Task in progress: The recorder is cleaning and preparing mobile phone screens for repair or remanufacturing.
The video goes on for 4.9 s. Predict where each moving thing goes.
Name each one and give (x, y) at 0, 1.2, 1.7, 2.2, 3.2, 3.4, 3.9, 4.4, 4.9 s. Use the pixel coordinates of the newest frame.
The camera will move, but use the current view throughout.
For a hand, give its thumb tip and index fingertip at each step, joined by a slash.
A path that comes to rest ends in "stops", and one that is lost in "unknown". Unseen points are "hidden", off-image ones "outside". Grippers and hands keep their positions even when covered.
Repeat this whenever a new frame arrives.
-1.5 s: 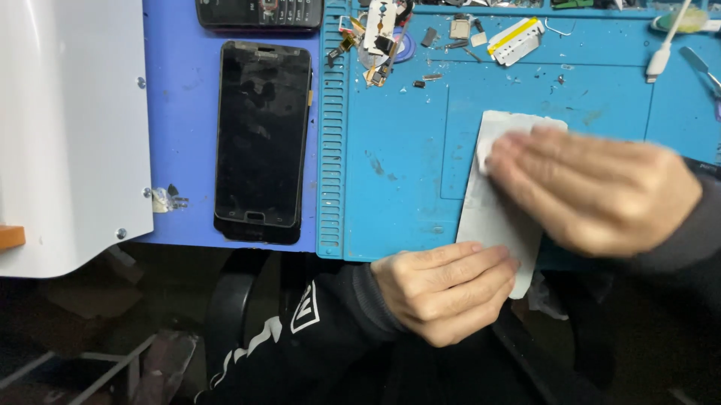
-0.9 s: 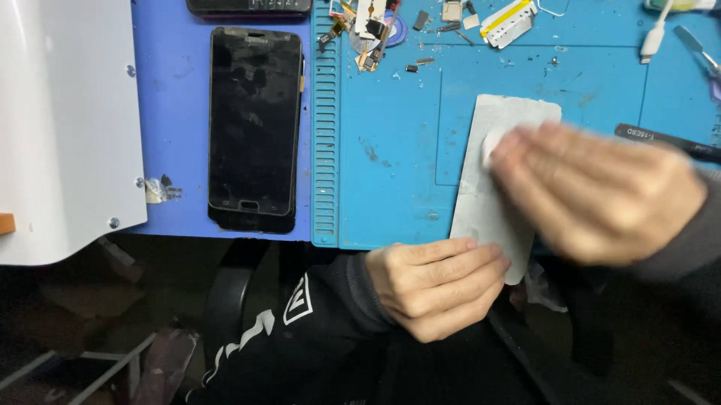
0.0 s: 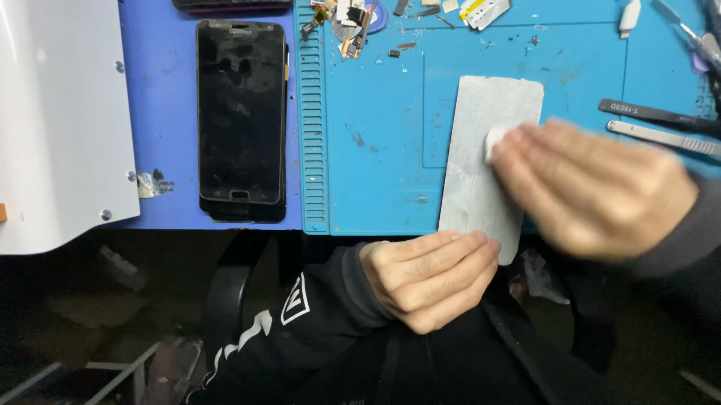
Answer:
small white camera lens cover plate: (496, 144) (495, 231) (509, 204) (494, 159) (495, 223) (448, 194) (466, 199) (486, 200) (495, 155)
left hand: (468, 268)/(482, 256) (468, 274)/(485, 267) (470, 267)/(482, 272) (463, 270)/(480, 262) (463, 273)/(476, 273) (461, 274)/(475, 275) stops
right hand: (524, 166)/(508, 131) (553, 210)/(528, 180) (542, 235)/(523, 203) (512, 215)/(493, 183) (536, 257)/(498, 216) (504, 226)/(467, 192) (517, 238)/(482, 202) (525, 235)/(500, 200) (537, 207)/(506, 173)

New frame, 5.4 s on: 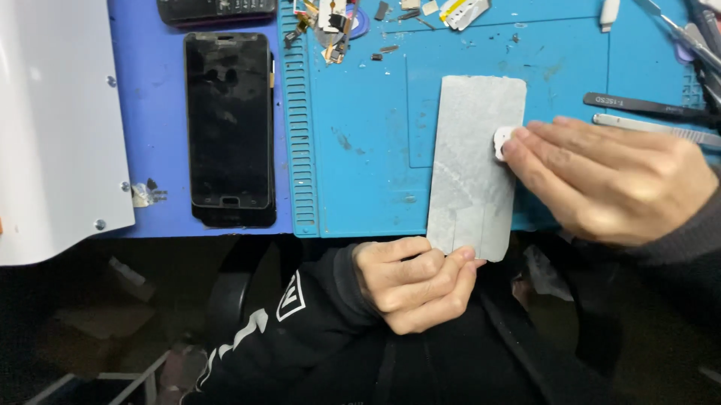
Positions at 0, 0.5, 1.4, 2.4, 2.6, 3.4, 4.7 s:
phone display panel with white film and orange flex cable: (475, 166) (479, 180) (536, 217) (587, 289) (582, 257) (501, 192) (483, 202)
small white camera lens cover plate: (504, 143) (510, 163) (626, 177) (594, 144) (711, 62) (577, 166) (514, 153)
left hand: (460, 252)/(465, 265) (465, 263)/(472, 277) (534, 309)/(584, 337) (516, 324)/(546, 343) (482, 296)/(519, 297) (499, 273)/(522, 253) (463, 260)/(486, 242)
right hand: (529, 206)/(505, 177) (543, 223)/(511, 181) (661, 173)/(643, 162) (628, 116)/(591, 134) outside (593, 189)/(587, 167) (545, 201)/(513, 171)

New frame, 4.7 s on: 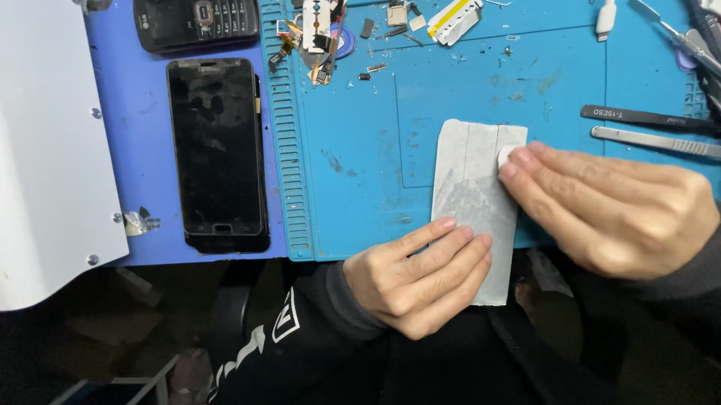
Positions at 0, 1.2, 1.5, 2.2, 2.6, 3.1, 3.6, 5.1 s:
small white camera lens cover plate: (508, 159) (469, 213) (466, 207) (482, 205) (496, 139) (475, 137) (449, 184) (436, 197)
left hand: (456, 272)/(480, 253) (452, 276)/(471, 258) (453, 278)/(471, 259) (458, 265)/(468, 263) (456, 264)/(470, 262) (454, 271)/(470, 261) (451, 297)/(467, 290) (455, 297)/(470, 290)
right hand: (542, 210)/(507, 178) (524, 211)/(493, 181) (526, 202)/(494, 173) (527, 217)/(499, 189) (526, 203)/(492, 171) (510, 199)/(475, 171) (498, 205)/(462, 178) (473, 209)/(443, 176)

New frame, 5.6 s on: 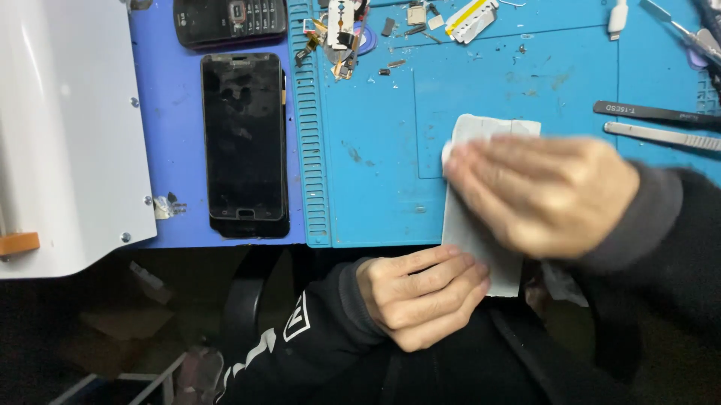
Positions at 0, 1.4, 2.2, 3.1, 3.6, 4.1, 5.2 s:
phone display panel with white film and orange flex cable: (489, 206) (484, 202) (465, 201) (454, 196) (391, 108) (443, 159) (463, 179)
small white camera lens cover plate: (449, 155) (500, 185) (602, 170) (605, 160) stops
left hand: (463, 281)/(478, 276) (469, 277)/(484, 277) (450, 285)/(471, 286) (454, 286)/(465, 286) (310, 172)/(295, 179) (381, 197)/(351, 194) (405, 209)/(376, 207)
right hand: (480, 203)/(453, 172) (534, 228)/(510, 195) (637, 215)/(622, 173) unknown

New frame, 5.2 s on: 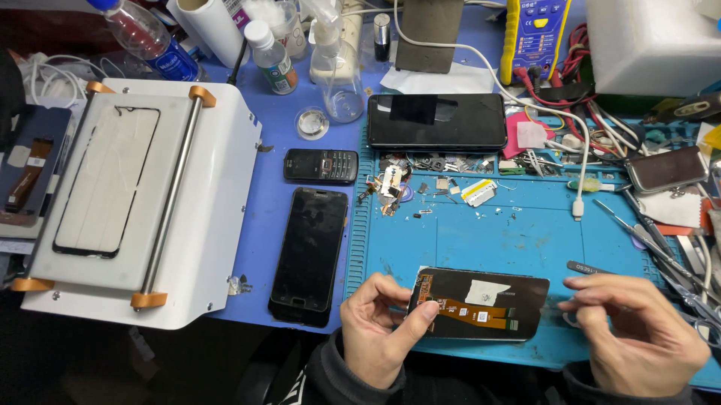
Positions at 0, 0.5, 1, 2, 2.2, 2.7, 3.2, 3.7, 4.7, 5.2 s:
phone display panel with white film and orange flex cable: (477, 305) (467, 289) stops
cracked black-edged screen glass with white film: (107, 180) (107, 180) (107, 180) (72, 169) (48, 213) (527, 388) outside outside hidden hidden
left hand: (430, 305)/(409, 301) (425, 340)/(384, 255) (117, 223)/(63, 201) outside outside outside outside outside (475, 401)/(495, 389) (417, 336)/(406, 278)
right hand: (586, 292)/(583, 286) (557, 297)/(557, 304) (583, 265)/(576, 237) (571, 271)/(577, 257) (539, 288)/(546, 281) (659, 383)/(526, 332) outside outside outside/(640, 397) (598, 319)/(586, 292)

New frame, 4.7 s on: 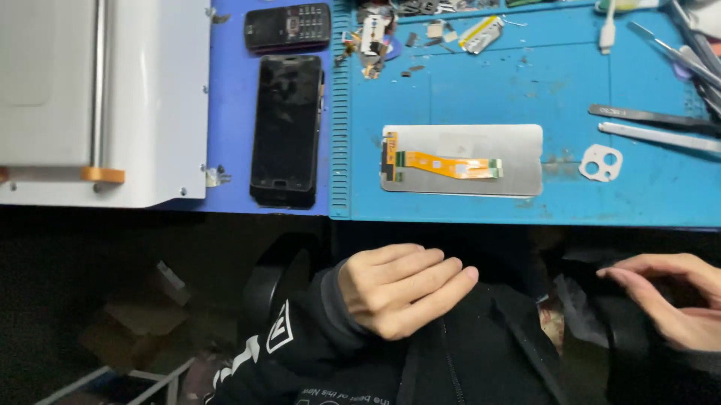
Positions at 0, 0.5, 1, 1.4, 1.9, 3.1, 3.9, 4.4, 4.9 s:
phone display panel with white film and orange flex cable: (462, 160) (462, 160) (461, 191) (478, 157) (501, 112) (489, 122) (400, 131) outside (9, 30)
left hand: (445, 277)/(466, 263) (389, 219)/(373, 156) (382, 211)/(385, 152) (371, 188)/(328, 90) (363, 136)/(358, 63) (319, 121)/(343, 84) (273, 145)/(296, 121) outside outside
right hand: (627, 269)/(625, 262) (594, 191)/(587, 163) (581, 166)/(610, 109) (557, 146)/(564, 129) (578, 146)/(584, 138) (568, 141)/(568, 128) (468, 201)/(451, 160) (433, 197)/(410, 170) (446, 164)/(430, 145)

